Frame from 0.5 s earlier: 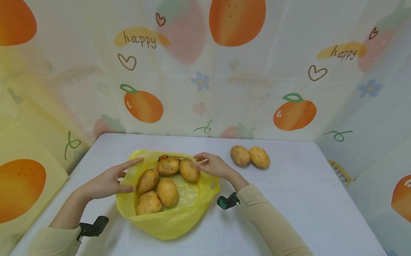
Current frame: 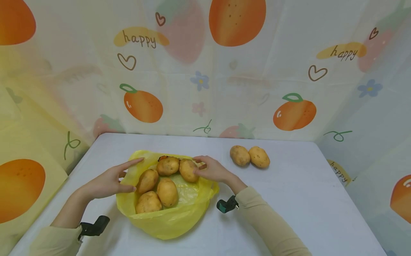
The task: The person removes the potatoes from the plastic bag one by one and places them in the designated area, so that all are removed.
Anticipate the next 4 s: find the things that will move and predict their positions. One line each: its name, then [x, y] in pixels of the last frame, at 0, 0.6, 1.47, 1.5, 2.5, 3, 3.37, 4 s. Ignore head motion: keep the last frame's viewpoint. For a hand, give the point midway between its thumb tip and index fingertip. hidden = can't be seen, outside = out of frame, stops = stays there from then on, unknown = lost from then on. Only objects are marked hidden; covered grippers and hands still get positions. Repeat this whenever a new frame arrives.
yellow-brown potato: [189, 171] [189, 170] [189, 170] [189, 170] [191, 167] [194, 166] [200, 164] [218, 164]
right hand: [190, 165] [187, 168] [186, 167] [186, 167] [189, 165] [192, 165] [198, 163] [217, 163]

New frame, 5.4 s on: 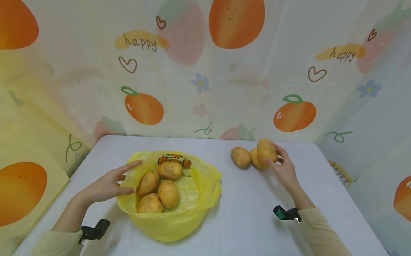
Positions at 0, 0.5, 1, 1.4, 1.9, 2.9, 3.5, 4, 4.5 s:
yellow-brown potato: [267, 152] [273, 148] [276, 151] [276, 154] [277, 155] stops
right hand: [265, 151] [271, 147] [274, 150] [274, 152] [274, 154] stops

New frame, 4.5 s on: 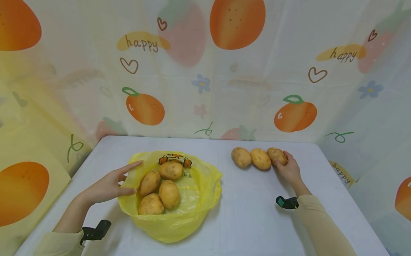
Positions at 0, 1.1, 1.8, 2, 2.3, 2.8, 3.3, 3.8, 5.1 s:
right hand: [276, 156] [270, 149] [251, 150] [246, 151] [237, 153] [219, 158] [203, 165] [191, 168] [172, 178]

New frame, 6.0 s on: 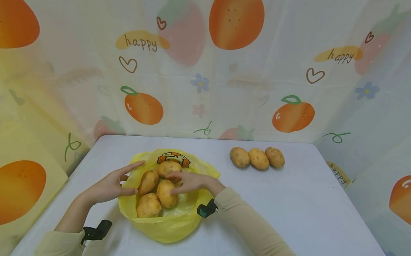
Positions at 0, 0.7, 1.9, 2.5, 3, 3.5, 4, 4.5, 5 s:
yellow oval potato: [167, 193] [167, 194] [182, 179] [192, 170] [209, 165] [222, 165] [232, 169] [239, 172] [245, 175]
right hand: [164, 184] [162, 185] [177, 172] [189, 165] [207, 161] [220, 160] [228, 165] [235, 169] [240, 172]

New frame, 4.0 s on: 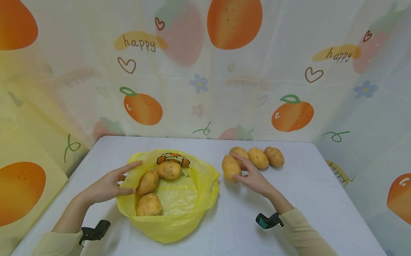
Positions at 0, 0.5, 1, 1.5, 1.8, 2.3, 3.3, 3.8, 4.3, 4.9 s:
yellow oval potato: [231, 169] [239, 172] [244, 175] [245, 176] stops
right hand: [227, 164] [234, 169] [240, 172] [239, 174] [238, 175] [237, 176] [239, 175] stops

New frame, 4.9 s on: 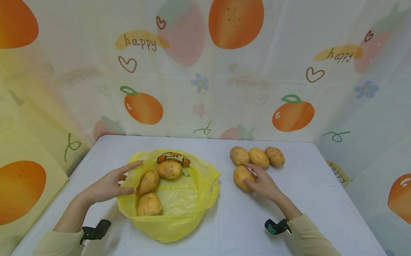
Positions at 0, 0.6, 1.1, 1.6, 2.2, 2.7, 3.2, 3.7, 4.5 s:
right hand: [240, 171] [234, 166] [220, 160] [206, 161] [190, 161] [178, 161] [170, 165] [158, 169] [152, 193]

